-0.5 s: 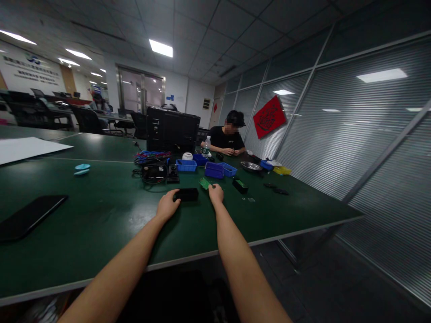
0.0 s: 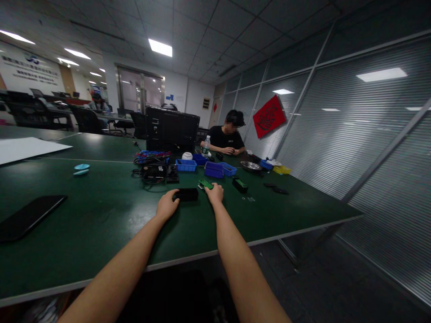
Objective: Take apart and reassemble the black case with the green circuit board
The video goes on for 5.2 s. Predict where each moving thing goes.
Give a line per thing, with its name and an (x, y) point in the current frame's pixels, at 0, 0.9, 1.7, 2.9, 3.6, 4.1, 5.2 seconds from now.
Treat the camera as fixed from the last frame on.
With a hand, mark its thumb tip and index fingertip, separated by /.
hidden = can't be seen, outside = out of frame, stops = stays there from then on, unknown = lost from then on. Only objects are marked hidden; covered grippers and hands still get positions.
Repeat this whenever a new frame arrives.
black plastic case: (187, 195) (187, 196) (187, 197) (186, 196) (209, 188) (206, 188) (192, 186)
green circuit board: (206, 186) (189, 184) (187, 189) (186, 193) (210, 184) (205, 185) hidden
right hand: (206, 188)/(212, 184) (197, 187)/(196, 181) (194, 191)/(193, 185) (191, 197)/(191, 187) (214, 185)/(217, 186) (207, 188)/(210, 185) (189, 193)/(192, 184)

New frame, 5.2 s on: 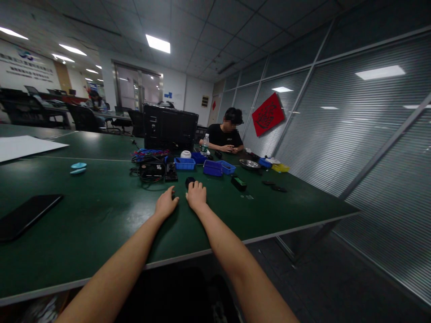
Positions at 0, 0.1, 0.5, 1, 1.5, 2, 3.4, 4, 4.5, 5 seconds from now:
black plastic case: (191, 184) (190, 183) (191, 187) (175, 187) (169, 187) (143, 192) (92, 190) (149, 190) (182, 192) (185, 186)
left hand: (177, 198)/(174, 187) (177, 198)/(174, 187) (177, 197)/(174, 186) (178, 198)/(178, 188) (168, 197)/(172, 188) (135, 201)/(140, 189) (100, 195)/(87, 198) (151, 198)/(144, 194) (183, 203)/(178, 188) (173, 201)/(172, 186)
right hand: (188, 191)/(191, 183) (184, 192)/(189, 184) (198, 184)/(198, 181) (184, 190)/(179, 187) (187, 188)/(187, 188) (187, 188)/(187, 189) (187, 188)/(186, 189) (187, 188)/(186, 189) (188, 185)/(186, 186) (185, 193)/(191, 183)

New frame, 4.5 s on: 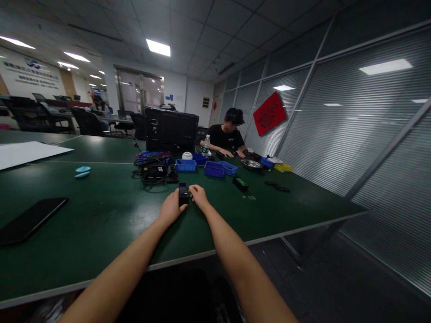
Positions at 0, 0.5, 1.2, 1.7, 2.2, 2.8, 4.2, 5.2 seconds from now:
black plastic case: (183, 194) (186, 187) (199, 184) (212, 179) (211, 183) (213, 186) (210, 183) (183, 197)
left hand: (184, 204)/(180, 190) (174, 203)/(173, 188) (175, 203)/(176, 191) (176, 203)/(176, 192) (176, 203)/(177, 192) (176, 204)/(178, 193) (176, 204)/(178, 193) (173, 199)/(176, 189)
right hand: (189, 187)/(188, 188) (186, 195)/(192, 184) (197, 189)/(204, 183) (212, 184)/(218, 179) (203, 183)/(207, 181) (198, 186)/(200, 188) (209, 184)/(213, 180) (189, 187)/(189, 193)

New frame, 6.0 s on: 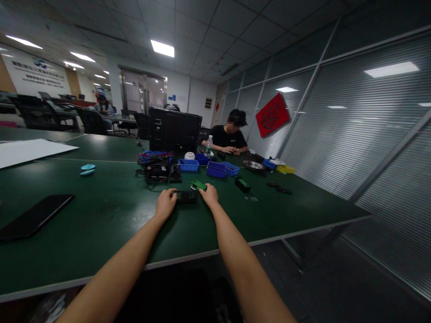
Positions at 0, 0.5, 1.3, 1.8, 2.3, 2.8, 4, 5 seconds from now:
black plastic case: (185, 196) (184, 196) (186, 195) (186, 196) (186, 197) (187, 198) (209, 185) (204, 186)
green circuit board: (199, 186) (199, 186) (188, 183) (187, 189) (186, 193) (186, 193) (209, 183) hidden
right hand: (201, 190)/(205, 185) (201, 190)/(205, 185) (196, 187)/(195, 180) (194, 193)/(193, 186) (194, 192)/(193, 184) (192, 193)/(191, 189) (210, 191)/(214, 185) (201, 189)/(207, 186)

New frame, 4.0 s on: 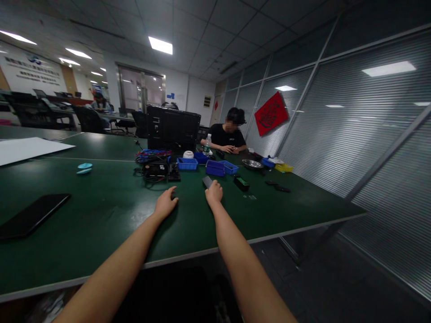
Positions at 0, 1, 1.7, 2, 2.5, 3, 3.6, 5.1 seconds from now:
black plastic case: (208, 184) (202, 184) (177, 188) (178, 187) (167, 188) (116, 186) (86, 187) (175, 187)
left hand: (177, 199)/(176, 187) (177, 199)/(176, 187) (181, 195)/(180, 186) (178, 198)/(181, 192) (164, 200)/(168, 194) (120, 197)/(120, 190) (98, 194)/(95, 192) (149, 202)/(153, 196)
right hand: (208, 190)/(213, 183) (200, 188)/(206, 184) (184, 192)/(181, 186) (191, 189)/(189, 185) (193, 189)/(191, 187) (193, 190)/(190, 189) (193, 190)/(190, 189) (177, 197)/(177, 184)

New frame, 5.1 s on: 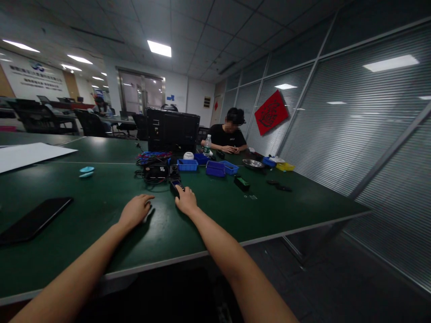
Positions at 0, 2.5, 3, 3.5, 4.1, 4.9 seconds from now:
black plastic case: (176, 188) (214, 176) (216, 176) (218, 174) (185, 195) (184, 197)
smartphone with pinkish back: (36, 219) hidden hidden (50, 211) stops
right hand: (177, 198)/(178, 185) (214, 181)/(221, 175) (216, 180)/(223, 175) (224, 175)/(221, 176) (195, 188)/(192, 199) (208, 187)/(213, 183)

